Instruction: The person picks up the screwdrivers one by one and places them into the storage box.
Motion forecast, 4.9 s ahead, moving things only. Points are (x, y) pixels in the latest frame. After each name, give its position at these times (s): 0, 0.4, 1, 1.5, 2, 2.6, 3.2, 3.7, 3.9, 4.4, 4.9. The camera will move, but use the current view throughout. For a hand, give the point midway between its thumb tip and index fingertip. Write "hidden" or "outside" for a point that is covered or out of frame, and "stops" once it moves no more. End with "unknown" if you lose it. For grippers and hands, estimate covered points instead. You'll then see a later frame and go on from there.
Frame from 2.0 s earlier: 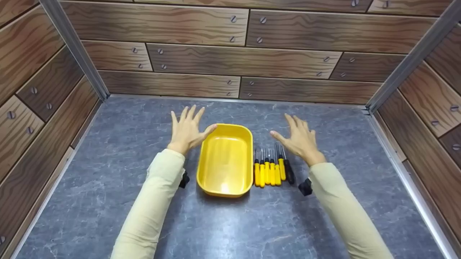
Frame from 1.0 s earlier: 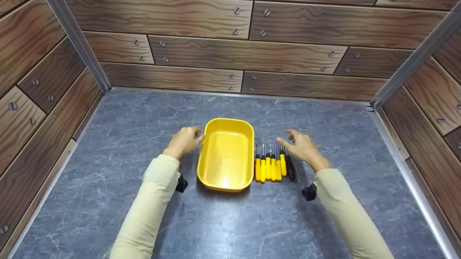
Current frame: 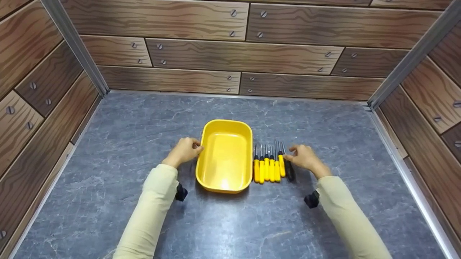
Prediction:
black-handled screwdriver: (288, 165) (288, 165) (288, 164) (288, 164) (290, 166) (291, 164) (289, 163) (289, 161) (288, 160) (286, 158) (281, 157)
left hand: (211, 150) (210, 153) (210, 160) (210, 169) stops
right hand: (292, 156) (296, 166) (294, 173) (293, 171) (295, 172) (297, 171) (296, 169) (295, 169) (296, 168) (293, 165) (286, 165)

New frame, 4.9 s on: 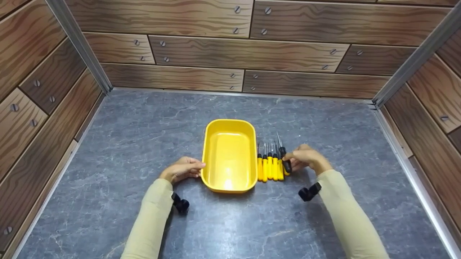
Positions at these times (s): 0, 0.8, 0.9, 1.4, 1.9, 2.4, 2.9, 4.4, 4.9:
black-handled screwdriver: (285, 155) (276, 152) (276, 151) (272, 149) (269, 147) (265, 146) (259, 145) (245, 145) (240, 146)
right hand: (290, 164) (282, 160) (281, 160) (277, 158) (273, 156) (270, 155) (265, 154) (251, 154) (246, 155)

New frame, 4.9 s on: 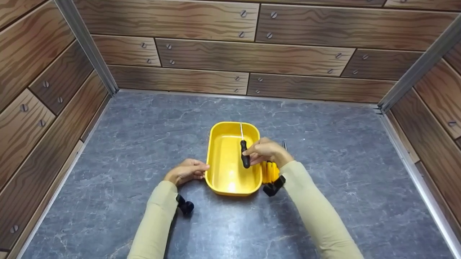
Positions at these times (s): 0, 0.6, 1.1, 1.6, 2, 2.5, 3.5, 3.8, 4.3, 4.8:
black-handled screwdriver: (244, 149) (238, 148) (232, 151) (227, 150) (226, 152) (225, 154) (221, 157) (220, 157) (216, 159) (216, 159)
right hand: (250, 158) (244, 157) (238, 158) (234, 158) (232, 160) (232, 161) (228, 163) stops

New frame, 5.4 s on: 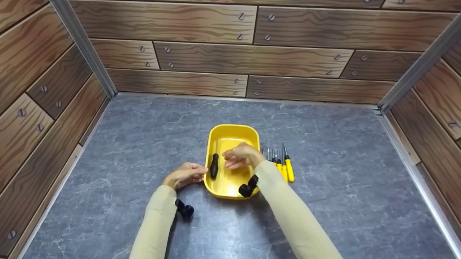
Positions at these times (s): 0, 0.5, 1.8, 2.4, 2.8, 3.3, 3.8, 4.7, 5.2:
right hand: (231, 160) (229, 159) (247, 154) (256, 153) (263, 153) (271, 157) (281, 159) (288, 161) (292, 164)

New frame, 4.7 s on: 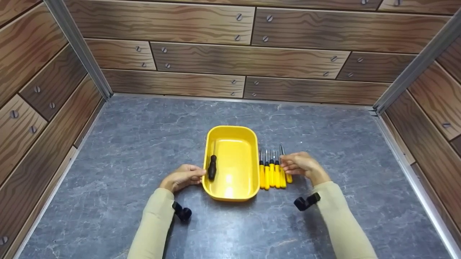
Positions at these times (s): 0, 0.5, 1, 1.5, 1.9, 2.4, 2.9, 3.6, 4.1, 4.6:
right hand: (286, 162) (290, 165) (291, 165) (292, 168) (294, 170) (293, 172) stops

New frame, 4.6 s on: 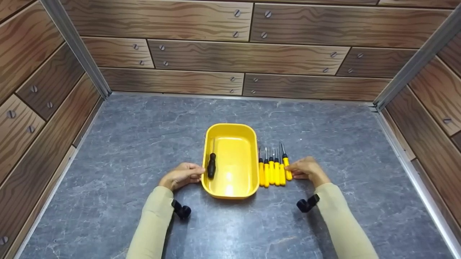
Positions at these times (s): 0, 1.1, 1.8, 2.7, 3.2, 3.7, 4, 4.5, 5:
yellow-handled screwdriver: (287, 165) (288, 165) (289, 165) (290, 164) (290, 163) (290, 162) (286, 160) (280, 157) (274, 154)
right hand: (291, 171) (293, 170) (294, 169) (296, 169) (296, 168) (295, 167) (291, 166) (287, 163) (281, 160)

